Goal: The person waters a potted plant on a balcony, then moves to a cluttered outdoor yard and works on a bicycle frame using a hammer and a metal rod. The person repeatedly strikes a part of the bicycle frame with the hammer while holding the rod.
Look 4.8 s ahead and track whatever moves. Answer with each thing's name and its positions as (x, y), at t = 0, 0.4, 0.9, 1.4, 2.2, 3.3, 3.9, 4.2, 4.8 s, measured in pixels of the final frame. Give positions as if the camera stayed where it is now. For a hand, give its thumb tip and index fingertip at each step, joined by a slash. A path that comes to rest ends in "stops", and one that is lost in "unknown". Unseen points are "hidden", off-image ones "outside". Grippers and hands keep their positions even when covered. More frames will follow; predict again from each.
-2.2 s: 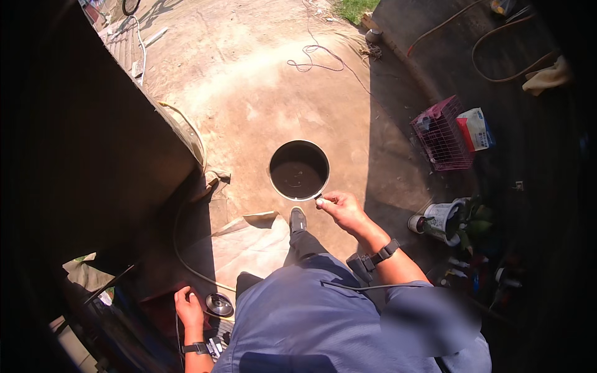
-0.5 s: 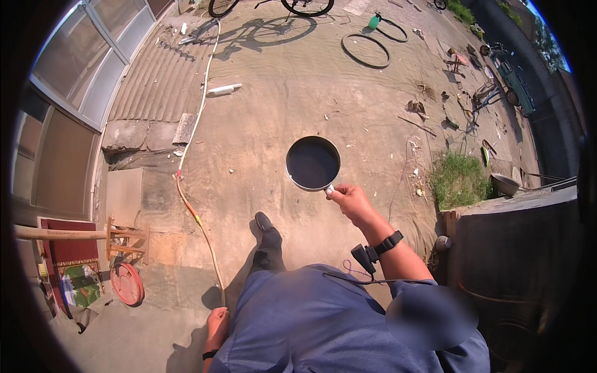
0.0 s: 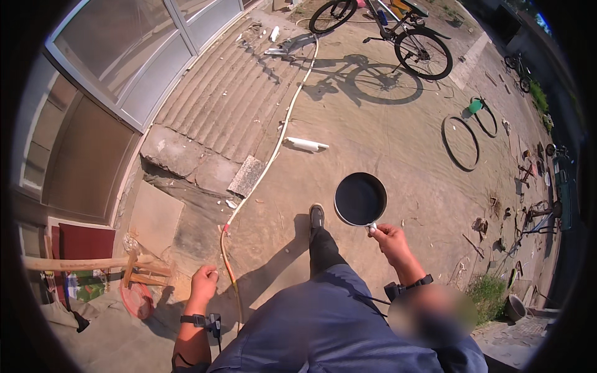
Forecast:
metal mug with handle: (360, 200) (302, 76) (248, 9) outside (182, 8) (121, 30) (125, 15) (134, 6) outside
aluminium-framed glass door: (117, 51) (117, 51) (117, 51) (113, 31) (118, 60) (97, 74) hidden hidden hidden
left hand: (216, 274)/(215, 271) (205, 199)/(204, 200) (171, 27)/(166, 27) (166, 2)/(158, 8) (216, 24)/(211, 32) (119, 62)/(122, 67) (96, 62)/(97, 65) (96, 60)/(97, 63) (121, 24)/(122, 26)
right hand: (371, 229)/(370, 234) (314, 89)/(315, 94) (254, 10)/(254, 12) outside outside/(198, 1) (126, 26)/(127, 27) (126, 13)/(129, 15) (133, 6)/(135, 8) outside

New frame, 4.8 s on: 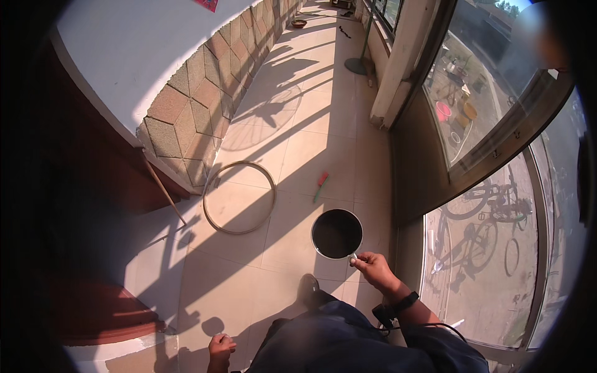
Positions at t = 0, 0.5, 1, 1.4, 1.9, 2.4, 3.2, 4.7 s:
metal mug with handle: (337, 234) (339, 116) (331, 60) (327, 33) (326, 14) (322, 6) (317, 2) (302, 19)
left hand: (226, 336)/(227, 336) (219, 219)/(220, 223) (233, 110)/(233, 114) (248, 83)/(246, 88) (271, 35)/(270, 38) (282, 26)/(281, 29) (298, 12)/(298, 14) (307, 18)/(306, 18)
right hand: (351, 260)/(351, 263) (346, 134)/(345, 140) (334, 67)/(334, 71) (330, 36)/(329, 40) (327, 16)/(327, 19) (325, 7)/(325, 9) (320, 2)/(320, 4) (306, 20)/(306, 21)

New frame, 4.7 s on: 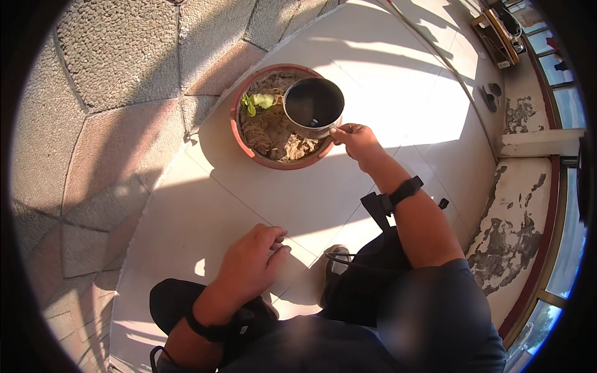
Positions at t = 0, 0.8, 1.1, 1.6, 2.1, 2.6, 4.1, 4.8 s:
metal mug with handle: (313, 106) (300, 108) (298, 109) (297, 109) (301, 108) (301, 109) (318, 105) (322, 105)
left hand: (284, 251)/(280, 234) (279, 258)/(275, 238) (275, 257)/(272, 238) (274, 258)/(268, 239) (272, 257)/(265, 238) (269, 255)/(263, 236) unknown
right hand: (331, 130)/(332, 137) (321, 124)/(327, 132) (317, 124)/(324, 131) (317, 120)/(324, 126) (322, 118)/(327, 125) (323, 117)/(329, 126) (341, 117)/(345, 124) (346, 116)/(350, 124)

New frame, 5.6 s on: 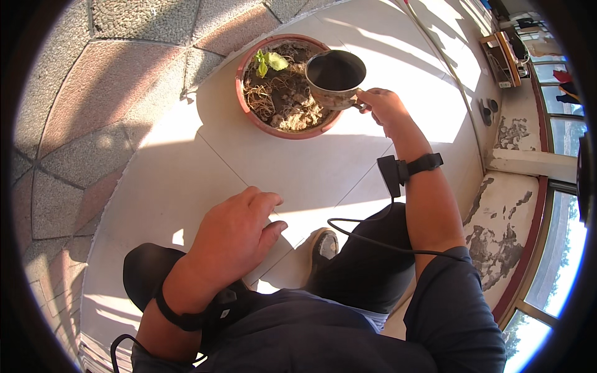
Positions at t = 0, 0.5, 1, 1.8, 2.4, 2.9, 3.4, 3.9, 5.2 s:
metal mug with handle: (335, 77) (332, 78) (333, 78) (331, 79) (329, 79) (323, 81) (313, 82) (320, 77) (329, 79)
right hand: (359, 92)/(359, 101) (357, 92)/(358, 102) (357, 92)/(358, 102) (355, 92)/(356, 100) (353, 91)/(355, 100) (347, 89)/(350, 100) (338, 87)/(344, 99) (348, 84)/(349, 96) (354, 88)/(362, 96)

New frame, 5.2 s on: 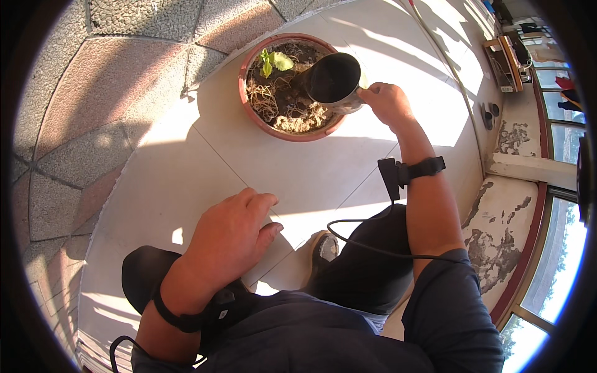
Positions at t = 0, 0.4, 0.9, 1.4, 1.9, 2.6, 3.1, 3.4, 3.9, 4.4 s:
metal mug with handle: (335, 81) (344, 74) (336, 60) (343, 60) (347, 67) (333, 64) (315, 58) (310, 58) (307, 52) (305, 46)
left hand: (275, 228)/(270, 206) (273, 230)/(268, 206) (266, 229)/(261, 205) (261, 227)/(258, 202) (263, 228)/(261, 203) (264, 232)/(259, 207) (255, 233)/(251, 207) (249, 232)/(246, 206) (253, 231)/(249, 203) (254, 230)/(250, 203)
right hand: (360, 91)/(368, 99) (364, 86)/(373, 92) (355, 73)/(364, 78) (365, 77)/(367, 89) (369, 82)/(370, 95) (353, 80)/(359, 91) (327, 74)/(337, 76) (321, 75)/(330, 74) stops

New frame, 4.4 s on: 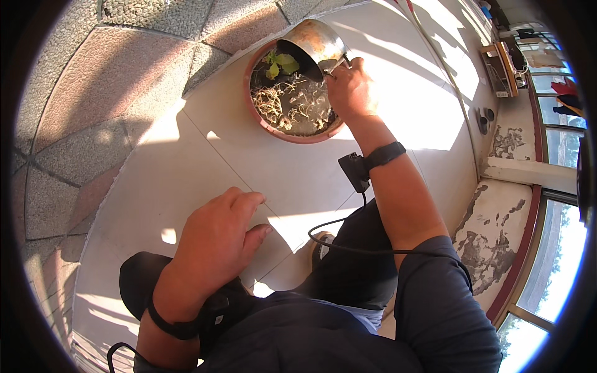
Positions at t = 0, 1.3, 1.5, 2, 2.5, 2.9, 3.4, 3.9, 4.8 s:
metal mug with handle: (312, 49) (369, 40) (371, 41) (372, 41) (368, 40) stops
left hand: (263, 230)/(259, 203) (280, 229)/(276, 202) (283, 230)/(279, 203) (283, 231)/(280, 204) (282, 232)/(280, 205) stops
right hand: (328, 80)/(336, 78) (391, 67)/(384, 78) (394, 67)/(387, 80) (395, 66)/(387, 80) (393, 65)/(385, 78) (392, 65)/(384, 79) stops

